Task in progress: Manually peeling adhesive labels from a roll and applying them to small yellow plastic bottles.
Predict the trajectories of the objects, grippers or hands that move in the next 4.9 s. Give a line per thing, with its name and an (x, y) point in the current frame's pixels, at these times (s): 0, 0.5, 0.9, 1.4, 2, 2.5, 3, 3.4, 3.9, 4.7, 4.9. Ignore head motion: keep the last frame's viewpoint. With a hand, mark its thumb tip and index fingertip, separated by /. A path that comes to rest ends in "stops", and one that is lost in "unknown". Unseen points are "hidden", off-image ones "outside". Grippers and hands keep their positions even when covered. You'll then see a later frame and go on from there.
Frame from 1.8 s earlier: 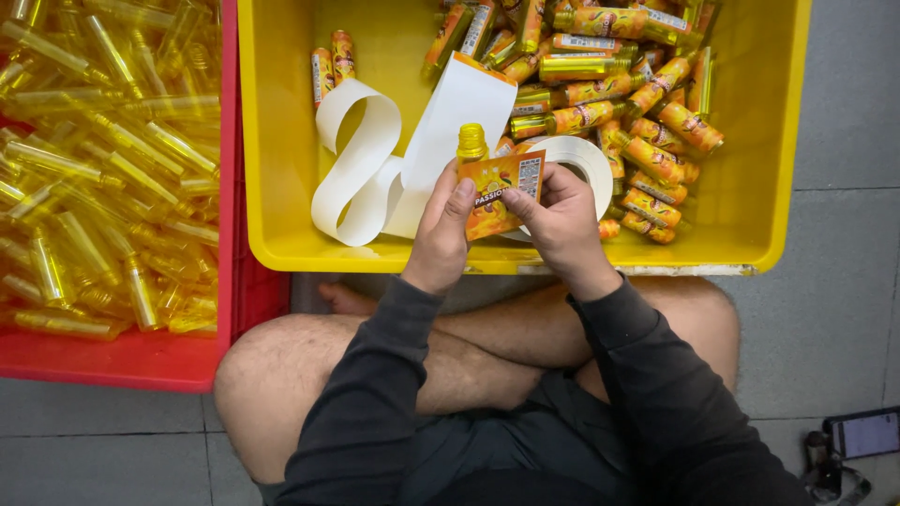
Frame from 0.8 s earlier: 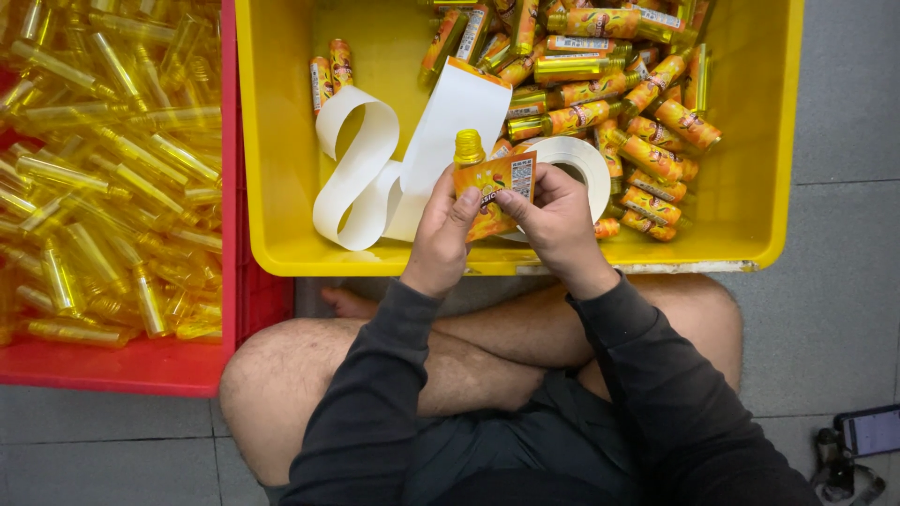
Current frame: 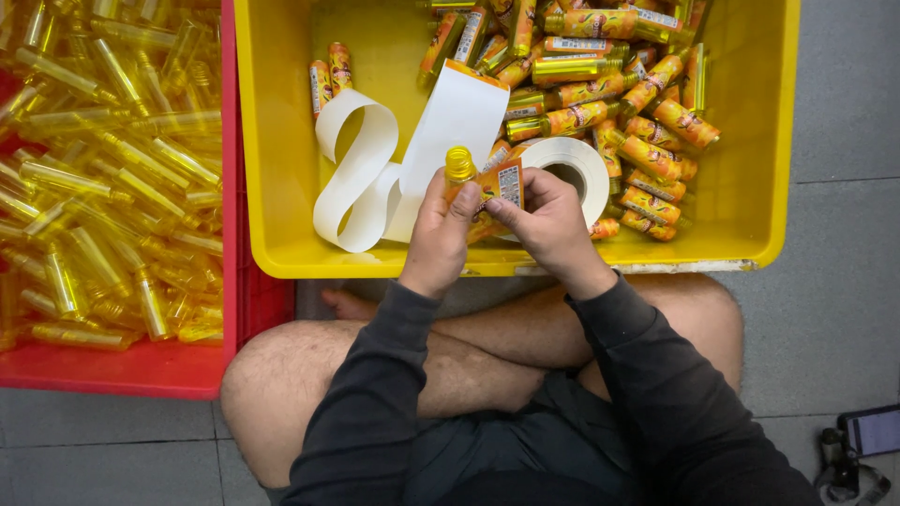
small yellow plastic bottle: (463, 188) (466, 188) (465, 186) (469, 187) (482, 176) (466, 199) (456, 200) (459, 204) (463, 199) (460, 193) (457, 191)
left hand: (457, 186)/(474, 169) (454, 182)/(481, 166) (477, 191)/(481, 170) (501, 207)/(486, 177) (516, 237)/(482, 159) (499, 213)/(481, 185) (465, 200)/(452, 177) (490, 225)/(462, 174) (460, 198)/(461, 162) (481, 250)/(449, 170) (470, 202)/(458, 168)
right hand: (491, 206)/(499, 192) (494, 196)/(500, 183) (517, 178)/(513, 180) (519, 178)/(519, 164) (527, 166)/(534, 149) (504, 194)/(506, 190) (487, 201)/(493, 188) (494, 183)/(499, 180) (500, 179)/(503, 175) stops

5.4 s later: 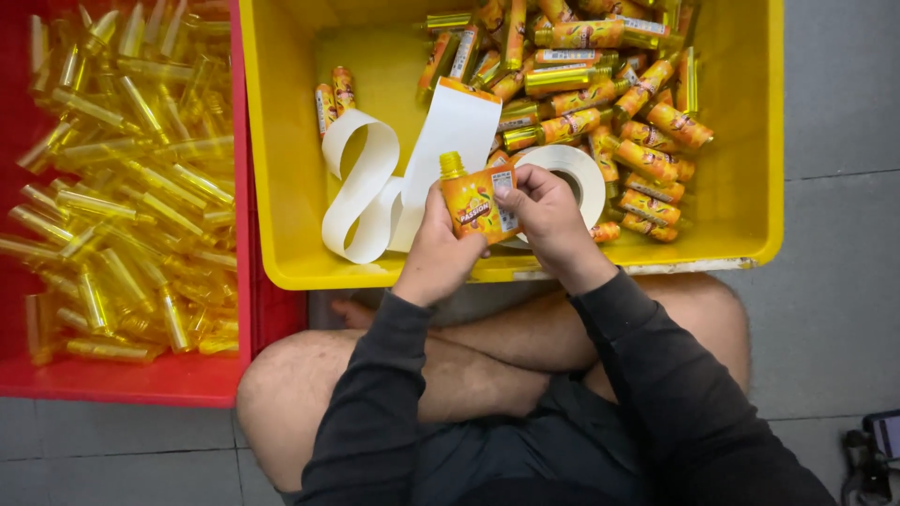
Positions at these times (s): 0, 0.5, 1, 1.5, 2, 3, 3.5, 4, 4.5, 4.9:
orange adhesive label: (481, 205) (475, 205) (463, 210) (471, 203) (469, 207) (468, 206) (477, 207) (481, 210) (477, 208) (475, 205)
left hand: (481, 241)/(460, 177) (475, 239)/(465, 183) (461, 219)/(458, 190) (470, 223)/(457, 178) (476, 235)/(470, 188) (475, 233)/(451, 175) (494, 245)/(474, 176) (502, 250)/(468, 172) (502, 232)/(474, 172) (494, 225)/(473, 173)
right hand: (496, 187)/(501, 190) (494, 191)/(496, 191) (483, 202)/(487, 206) (494, 190)/(496, 195) (487, 196)/(489, 200) (487, 192)/(489, 204) (496, 187)/(496, 198) stops

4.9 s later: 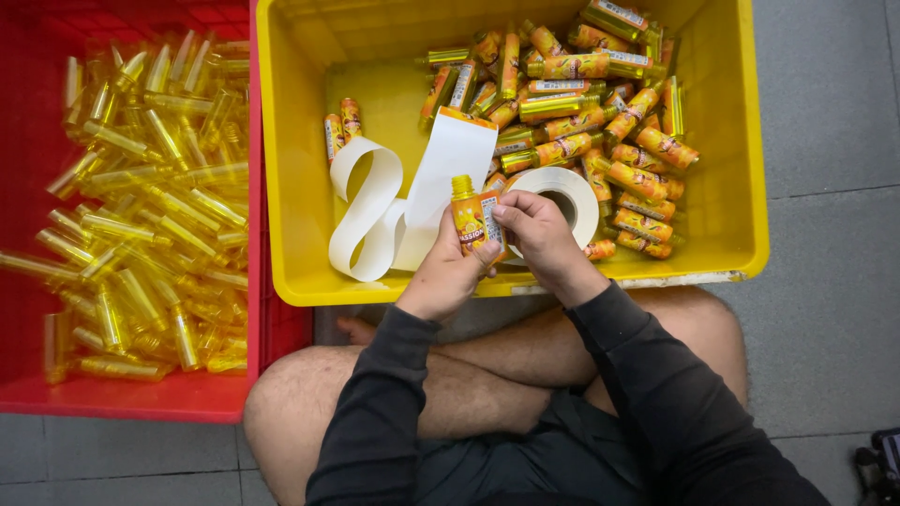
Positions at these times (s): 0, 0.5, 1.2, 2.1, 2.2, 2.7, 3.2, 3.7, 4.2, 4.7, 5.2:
small yellow plastic bottle: (470, 221) (466, 224) (466, 223) (462, 217) (459, 219) (446, 221) (479, 237) (563, 142) (604, 137) stops
orange adhesive label: (477, 225) (475, 231) (473, 230) (467, 220) (466, 221) (454, 224) (489, 243) (560, 145) (602, 143) stops
label roll with white backing strip: (450, 162) (450, 162) (450, 162) (450, 162) (450, 162) (450, 162) (450, 162) (463, 161) (486, 212) (453, 202) (417, 222)
orange adhesive label: hidden hidden hidden hidden hidden hidden hidden hidden (498, 170) (481, 192) (466, 220)
left hand: (495, 243)/(474, 195) (455, 209)/(475, 202) (467, 226)/(457, 198) (470, 228)/(461, 200) (466, 228)/(460, 203) (430, 204)/(431, 200) (475, 219)/(479, 222) (463, 204)/(431, 162) (445, 264)/(453, 251) (457, 230)/(453, 195) (473, 252)/(470, 196)
right hand: (496, 205)/(496, 216) (491, 211)/(491, 221) (485, 213)/(483, 218) (476, 222)/(479, 219) (476, 221)/(479, 217) (476, 226)/(476, 210) (475, 227)/(473, 217) (543, 160)/(514, 157) (516, 187)/(523, 157) (464, 226)/(474, 195) (475, 230)/(466, 210)

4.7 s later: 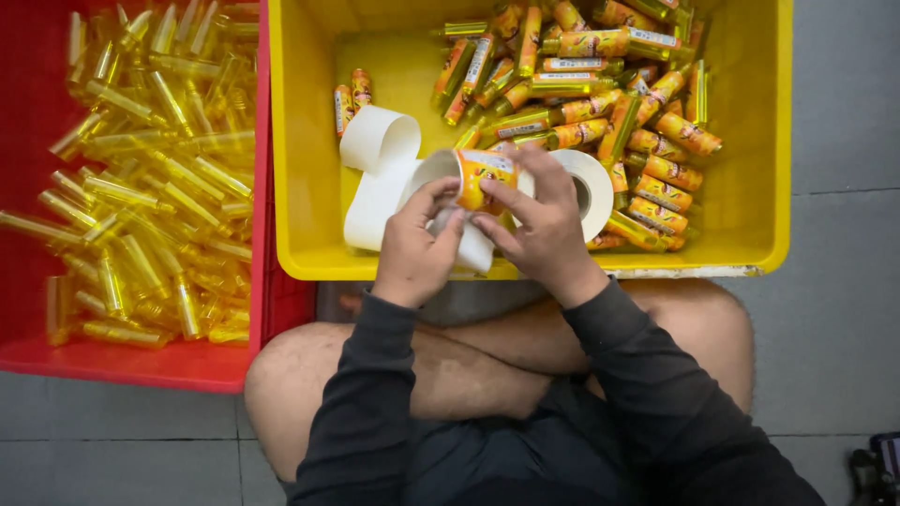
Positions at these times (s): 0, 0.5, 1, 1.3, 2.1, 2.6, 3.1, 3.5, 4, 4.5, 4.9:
label roll with white backing strip: (457, 190) (420, 209) (418, 205) (462, 178) (418, 150) stops
orange adhesive label: (487, 180) (470, 208) (487, 215) (615, 130) (151, 345) (156, 287) (197, 285) (357, 232) (523, 173) (523, 162) (516, 182)
small yellow plastic bottle: hidden hidden hidden hidden hidden hidden hidden (209, 268) (436, 173) (454, 156) (447, 166)
left hand: (460, 218)/(458, 182) (475, 242)/(475, 184) (479, 240)/(483, 179) (449, 234)/(426, 154) (129, 368)/(87, 352) (221, 280)/(199, 269) (213, 294)/(169, 292) (218, 263)/(180, 239) (449, 192)/(437, 152) (458, 181)/(440, 136) (446, 183)/(440, 140)
right hand: (468, 214)/(480, 183) (479, 219)/(470, 198) (509, 197)/(491, 193) (659, 133)/(651, 158) (174, 332)/(176, 334) (167, 286)/(176, 278) (206, 284)/(210, 275) (365, 233)/(364, 214) (523, 182)/(535, 153) (523, 158)/(528, 142) (519, 181)/(524, 162)

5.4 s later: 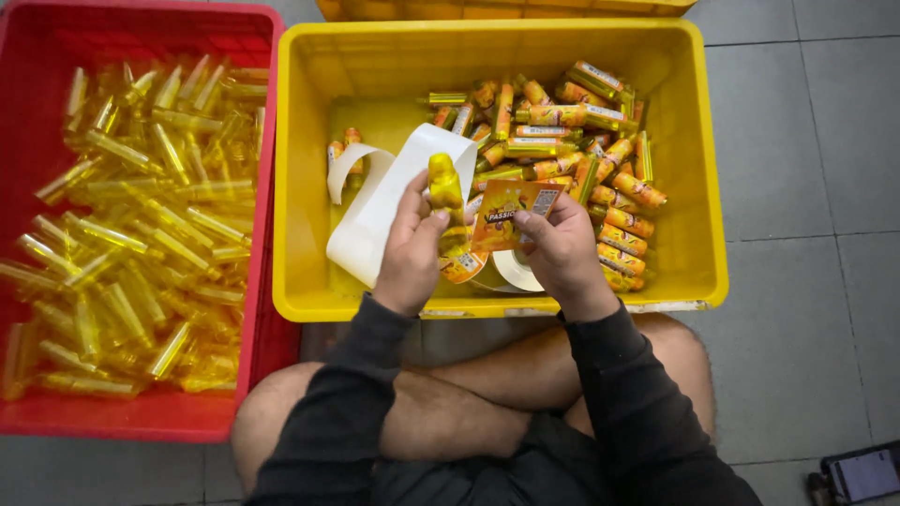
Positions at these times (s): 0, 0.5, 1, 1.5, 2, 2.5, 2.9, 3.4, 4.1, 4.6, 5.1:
orange adhesive label: (516, 215) (511, 218) (504, 223) (502, 226) (500, 227) (496, 230) (492, 234) stops
small yellow plastic bottle: (449, 200) (446, 208) (444, 214) (442, 216) (441, 219) (446, 221) (448, 218) (451, 214) (455, 214) stops
left hand: (437, 214)/(435, 170) (439, 215)/(444, 179) (431, 214)/(437, 175) (430, 210)/(436, 176) (429, 211)/(441, 179) (433, 210)/(446, 177) (449, 222)/(451, 177) (459, 231)/(453, 179) (463, 235)/(456, 181) (468, 235)/(460, 180) (481, 259)/(444, 180)
right hand: (524, 219)/(527, 203) (515, 220)/(520, 201) (502, 229)/(507, 204) (506, 227)/(507, 208) (503, 223)/(504, 207) (498, 227)/(498, 214) stops

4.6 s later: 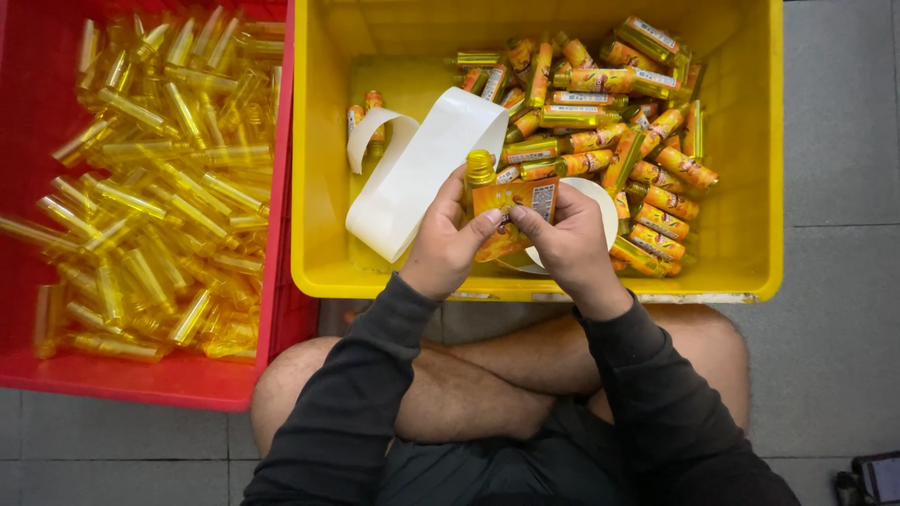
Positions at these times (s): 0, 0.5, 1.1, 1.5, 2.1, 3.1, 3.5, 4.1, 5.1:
orange adhesive label: (513, 216) (516, 212) (510, 220) (500, 223) (488, 209) (482, 210) (496, 212) (507, 200) (498, 212)
small yellow plastic bottle: (484, 194) (484, 196) (480, 199) (470, 201) (458, 192) (453, 191) (470, 197) (484, 185) (479, 198)
left hand: (494, 216)/(487, 156) (506, 243)/(469, 156) (498, 229)/(480, 155) (455, 182)/(476, 159) (478, 214)/(462, 165) (469, 207)/(457, 165) (481, 208)/(472, 171) (485, 173)/(494, 155) (486, 199)/(491, 182)
right hand: (517, 210)/(518, 200) (521, 206)/(521, 195) (532, 193)/(531, 196) (528, 200)/(527, 199) (612, 251)/(591, 268) (567, 220)/(584, 196) (512, 208)/(506, 212) (521, 191)/(521, 202) (518, 212)/(511, 216)

